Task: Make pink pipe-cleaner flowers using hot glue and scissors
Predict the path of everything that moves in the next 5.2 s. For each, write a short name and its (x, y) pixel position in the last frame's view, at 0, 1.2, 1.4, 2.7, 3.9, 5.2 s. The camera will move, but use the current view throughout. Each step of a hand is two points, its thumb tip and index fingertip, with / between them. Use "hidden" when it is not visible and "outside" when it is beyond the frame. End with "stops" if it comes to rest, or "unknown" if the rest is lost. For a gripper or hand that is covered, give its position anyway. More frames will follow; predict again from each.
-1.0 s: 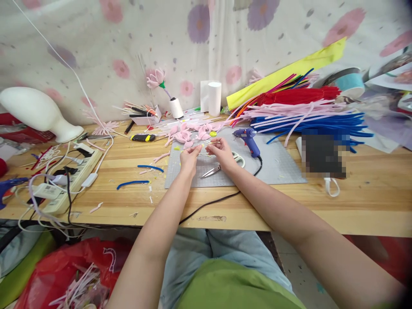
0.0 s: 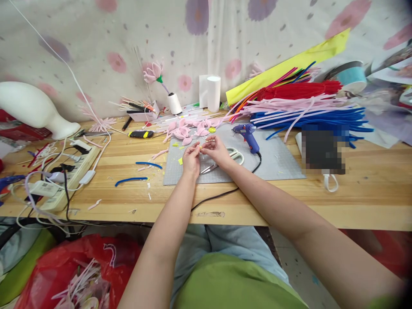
left hand: (201, 144)/(197, 153) (202, 145)/(202, 143) (202, 145)/(201, 144) (200, 145)/(196, 149) stops
right hand: (199, 150)/(207, 141) (202, 146)/(210, 140) (202, 146)/(210, 140) (201, 149)/(206, 143) (200, 150)/(206, 143) (247, 147)/(260, 147)

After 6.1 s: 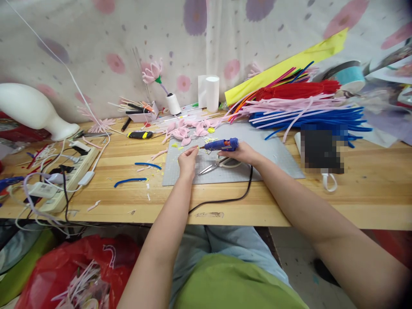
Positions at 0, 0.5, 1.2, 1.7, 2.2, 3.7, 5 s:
blue hot glue gun: (223, 146) (222, 147) (222, 145) (223, 146) (222, 146) (245, 131) (246, 130)
left hand: (198, 148)/(199, 148) (198, 148)/(198, 148) (199, 149)/(200, 148) (198, 148)/(199, 148) (200, 149)/(200, 148) (197, 147)/(195, 147) (196, 146)/(189, 132)
right hand: (218, 155)/(220, 152) (217, 156)/(217, 152) (217, 155)/(216, 151) (217, 156)/(217, 152) (217, 156)/(217, 152) (235, 137)/(238, 137) (237, 137)/(241, 137)

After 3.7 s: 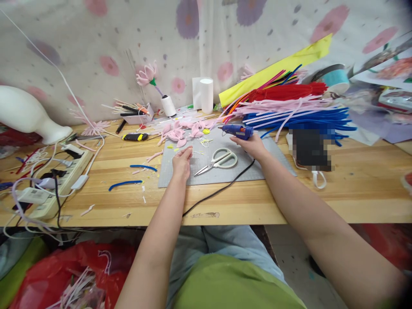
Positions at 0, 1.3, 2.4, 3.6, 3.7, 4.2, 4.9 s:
left hand: (193, 148)/(190, 148) (191, 147)/(184, 134) (199, 149)/(198, 126) (164, 149)/(167, 153) (172, 153)/(170, 150) (190, 159)/(187, 151) (187, 156)/(184, 146)
right hand: (230, 138)/(233, 138) (232, 138)/(235, 138) (232, 138)/(236, 137) (240, 148)/(251, 149) (237, 148)/(244, 151) (196, 156)/(189, 151) (194, 146)/(200, 141)

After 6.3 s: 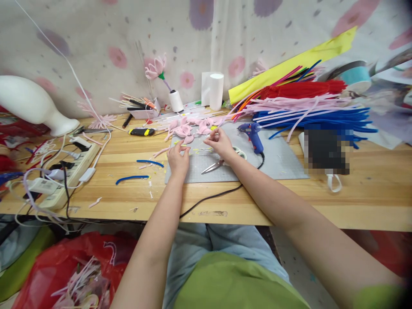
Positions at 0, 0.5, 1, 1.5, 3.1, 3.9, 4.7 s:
blue hot glue gun: (252, 131) (252, 131) (252, 131) (252, 131) (252, 131) (224, 145) (223, 145)
thin pale stamen stick: (190, 149) (197, 150) hidden hidden (201, 151) stops
left hand: (188, 148)/(185, 140) (197, 150)/(192, 139) (180, 150)/(176, 140) (177, 154)/(178, 143) (200, 152)/(198, 145) stops
right hand: (203, 141)/(212, 135) (200, 143)/(209, 137) (215, 127)/(226, 124) (219, 136)/(230, 131) (253, 139)/(258, 135) (218, 153)/(219, 150) (218, 154)/(219, 150)

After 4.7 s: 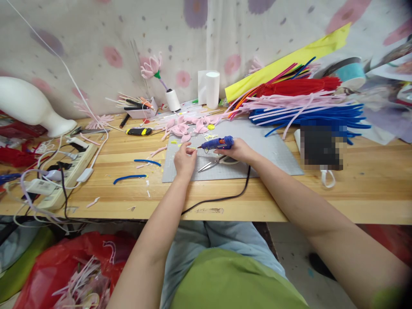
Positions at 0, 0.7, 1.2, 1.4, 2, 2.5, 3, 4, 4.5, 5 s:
blue hot glue gun: (219, 143) (219, 142) (251, 123) (255, 124) (252, 127) stops
thin pale stamen stick: (196, 149) (196, 149) (180, 145) (164, 145) (171, 146) (170, 146) (188, 147) (195, 149) stops
small yellow paper scrap: (180, 145) (180, 145) (180, 145) (180, 145) (180, 145) (188, 146) (196, 147) (198, 149) stops
left hand: (195, 151)/(191, 143) (195, 151)/(192, 143) (179, 144)/(173, 140) (165, 144)/(157, 143) (171, 145)/(165, 144) (170, 146)/(164, 145) (187, 146)/(180, 143) (195, 148)/(186, 142) (196, 151)/(194, 143) (196, 152)/(194, 143)
right hand: (214, 152)/(215, 149) (215, 151)/(217, 148) (241, 129)/(245, 131) (246, 129)/(253, 130) (213, 142)/(218, 146) (183, 143)/(178, 140) (197, 147)/(200, 140) (198, 151)/(205, 144) stops

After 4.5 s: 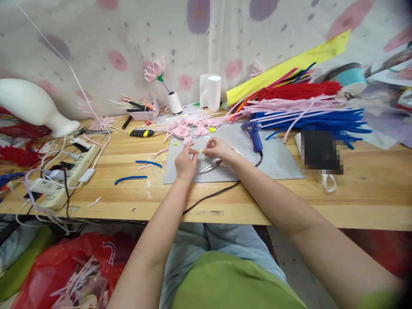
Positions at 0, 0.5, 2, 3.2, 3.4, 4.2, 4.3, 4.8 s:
small yellow paper scrap: (202, 152) (201, 152) (202, 154) (194, 149) stops
left hand: (197, 153)/(195, 145) (197, 154)/(196, 145) (201, 153)/(197, 146) (194, 147)/(189, 142) (192, 146)/(189, 142) (187, 146)/(186, 144) (186, 144)/(186, 145) (183, 144)/(186, 144)
right hand: (202, 153)/(208, 146) (201, 152)/(208, 147) (203, 155)/(208, 150) (195, 151)/(202, 145) (195, 151)/(203, 144) (196, 154)/(202, 147) (197, 154)/(202, 147) (198, 155)/(200, 150)

